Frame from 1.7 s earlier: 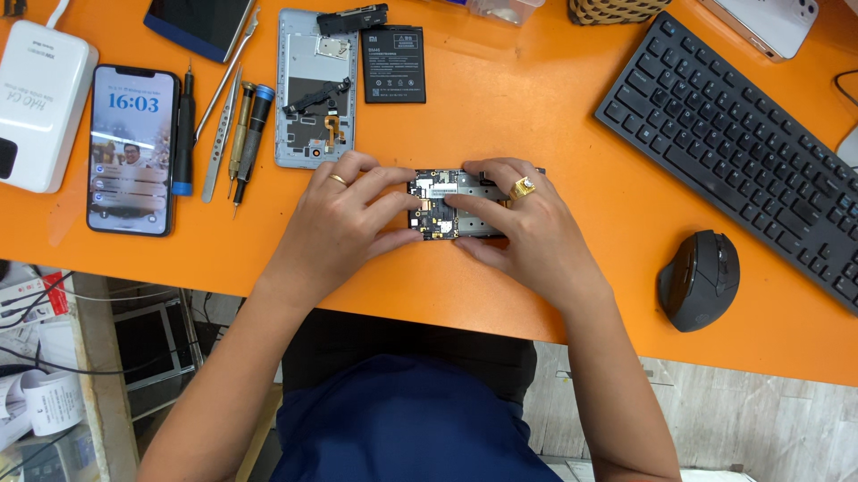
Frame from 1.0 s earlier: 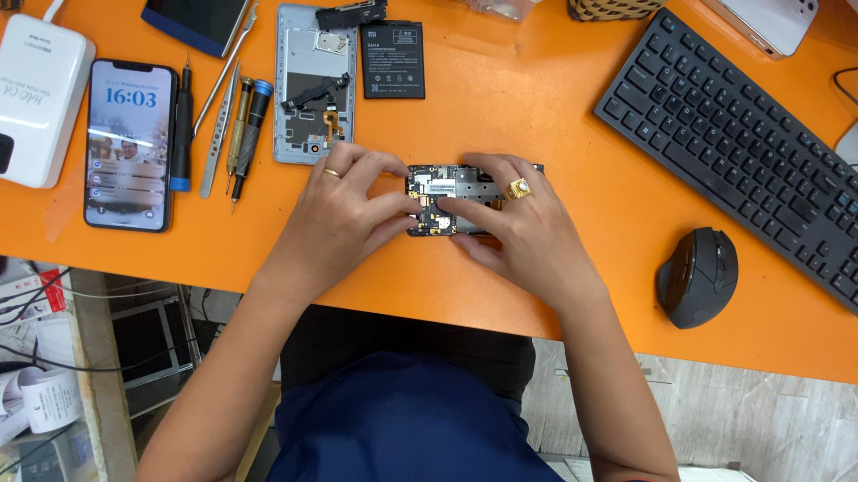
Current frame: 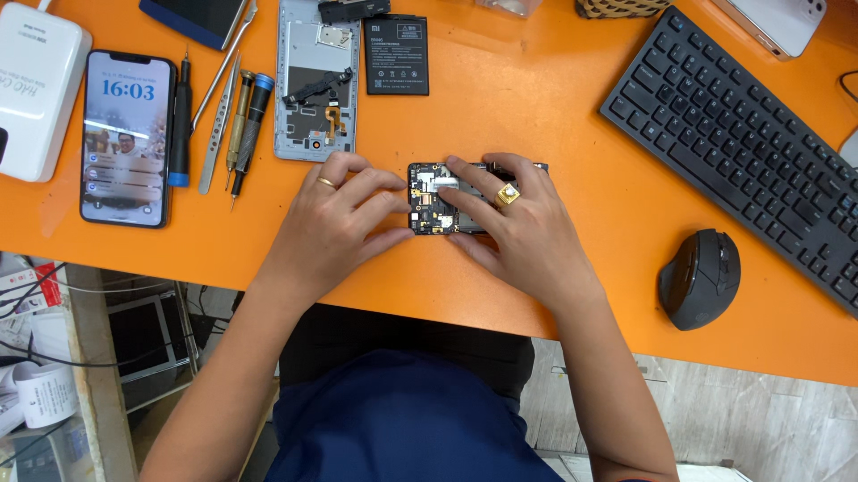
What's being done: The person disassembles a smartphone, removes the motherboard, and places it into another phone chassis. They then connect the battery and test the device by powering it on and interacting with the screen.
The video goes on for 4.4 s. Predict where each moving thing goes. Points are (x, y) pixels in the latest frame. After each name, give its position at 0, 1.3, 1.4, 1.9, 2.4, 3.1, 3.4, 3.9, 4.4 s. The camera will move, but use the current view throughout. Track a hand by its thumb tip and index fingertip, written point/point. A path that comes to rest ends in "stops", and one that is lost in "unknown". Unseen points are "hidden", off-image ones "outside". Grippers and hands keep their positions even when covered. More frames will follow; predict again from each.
left hand: (407, 224)/(401, 209) (404, 221)/(398, 232) (405, 223)/(400, 228) (407, 220)/(404, 208) (405, 195)/(404, 192) (356, 126)/(368, 117) (233, 33)/(248, 27) (243, 129)/(233, 130) (211, 118)/(202, 113)

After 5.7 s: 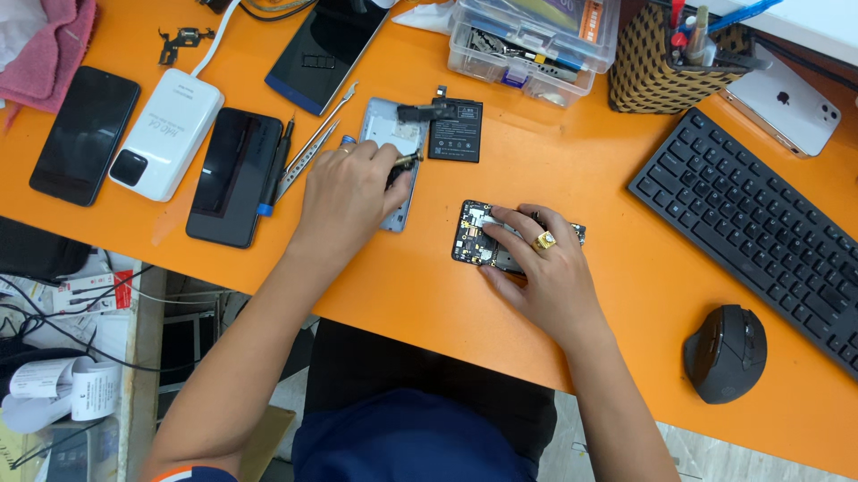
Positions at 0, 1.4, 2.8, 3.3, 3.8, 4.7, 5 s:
gold precision screwdriver: (390, 165) (433, 80) (367, 113) (461, 198) (468, 204) (364, 120) (364, 100)
black rectangular speaker module: (425, 111) (457, 99) (457, 107) stops
left hand: (409, 171)/(391, 168) (459, 102)/(446, 93) (385, 108)/(382, 107) (474, 204)/(467, 186) (482, 211)/(476, 192) (381, 118)/(373, 120) (379, 101)/(369, 103)
right hand: (485, 262)/(483, 229) (481, 261)/(486, 228) (539, 235)/(526, 224) (499, 242)/(506, 223) (500, 238)/(508, 236) (502, 242)/(509, 227) (505, 242)/(511, 227)

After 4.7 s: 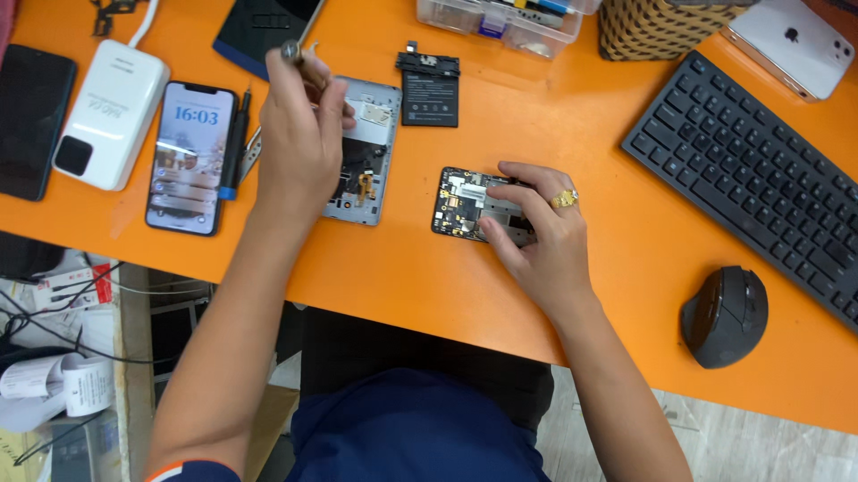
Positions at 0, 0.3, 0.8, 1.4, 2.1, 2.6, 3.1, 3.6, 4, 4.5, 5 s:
gold precision screwdriver: (315, 83) (315, 59) (335, 53) (428, 160) (445, 173) (447, 182) (473, 213) (478, 221) hidden hidden hidden
left hand: (338, 79)/(330, 83) (335, 60)/(325, 64) (357, 58)/(343, 55) (447, 157)/(431, 148) (464, 176)/(449, 165) (470, 194)/(449, 159) (484, 226)/(482, 193) (489, 227)/(490, 200) (491, 233)/(505, 219) (489, 235)/(513, 228) (490, 233)/(513, 231)
right hand: (486, 213)/(492, 196) (488, 213)/(494, 196) (490, 210)/(495, 196) (476, 215)/(488, 192) (479, 211)/(489, 212) (469, 234)/(482, 202) (480, 235)/(481, 214) (487, 242)/(497, 229) (496, 240)/(507, 238) stops

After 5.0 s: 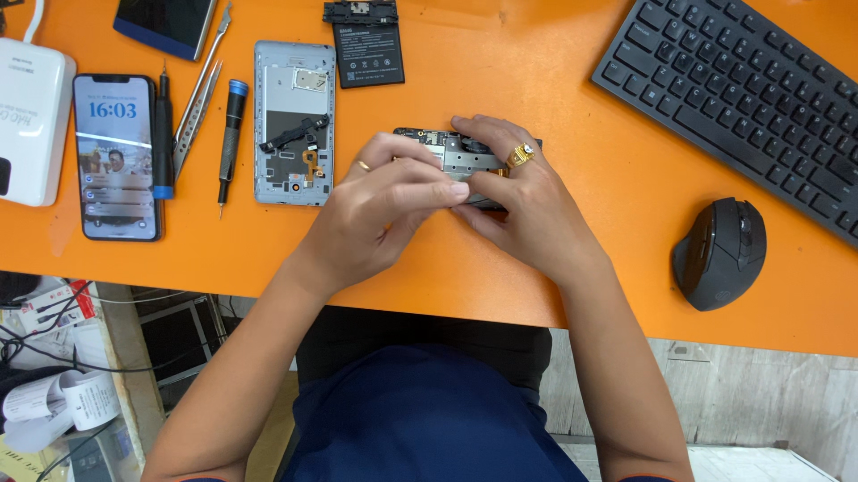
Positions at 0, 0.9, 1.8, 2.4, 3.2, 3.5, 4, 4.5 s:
left hand: (442, 199)/(465, 194) (450, 198)/(470, 186) (450, 201)/(465, 187) (448, 204)/(458, 182) (423, 209)/(440, 205) (423, 207)/(447, 204) (414, 206)/(433, 196) (420, 212)/(447, 203)
right hand: (454, 202)/(469, 195) (453, 201)/(468, 195) (455, 202)/(472, 194) (456, 203)/(468, 196) (458, 205)/(467, 199) (459, 204)/(469, 198) (470, 200)/(482, 202) (481, 210)/(493, 210)

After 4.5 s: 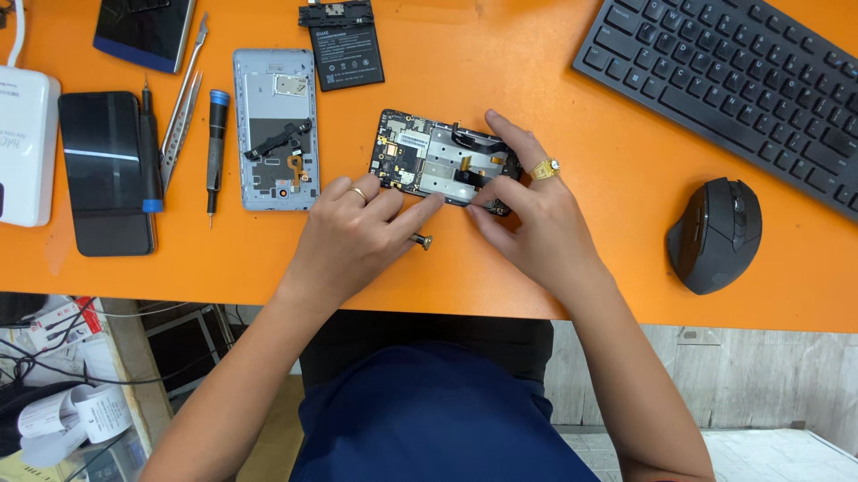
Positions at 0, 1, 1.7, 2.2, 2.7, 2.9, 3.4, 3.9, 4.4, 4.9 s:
gold precision screwdriver: (404, 234) (427, 248) (433, 250) (436, 249) (435, 245) stops
left hand: (409, 210)/(435, 198) (436, 227)/(464, 217) (442, 226)/(471, 218) (441, 211)/(474, 210) (453, 219)/(474, 212) (462, 230)/(477, 211) (459, 223)/(477, 216) stops
right hand: (469, 204)/(481, 203) (490, 233)/(494, 205) (494, 240)/(484, 220) (496, 233)/(480, 214) (501, 237)/(485, 217) stops

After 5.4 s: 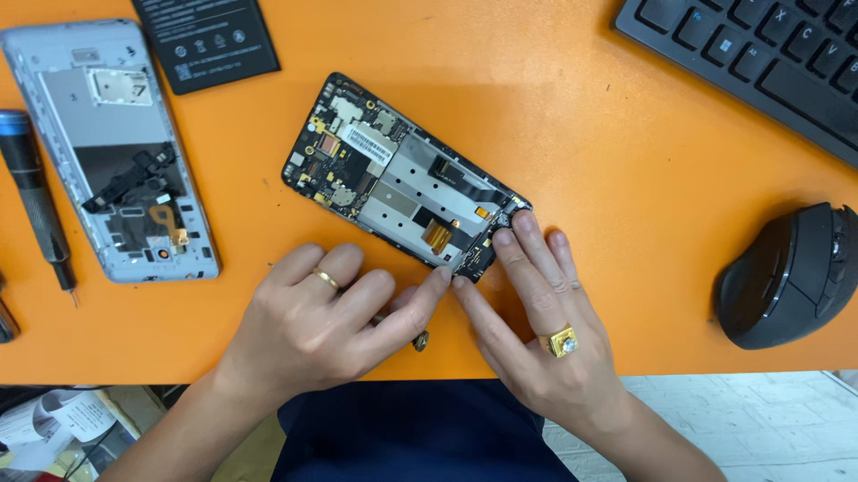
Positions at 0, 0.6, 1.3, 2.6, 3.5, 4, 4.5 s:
open phone chassis with motherboard: (408, 177) (403, 171) (397, 180) (403, 182) (400, 179) (402, 193) (399, 297)
gold precision screwdriver: (389, 325) (385, 325) (383, 343) (387, 340) (365, 318) (334, 274) (218, 288)
left hand: (414, 280)/(443, 271) (405, 279)/(440, 271) (409, 290)/(429, 290) (415, 288)/(434, 283) (388, 278)/(409, 266) (339, 248)/(352, 235) (237, 299)/(231, 265)
right hand: (485, 304)/(458, 275) (482, 294)/(461, 272) (471, 311)/(450, 287) (476, 311)/(450, 287) (480, 306)/(430, 274) (452, 315)/(408, 292) (430, 242)/(423, 224)

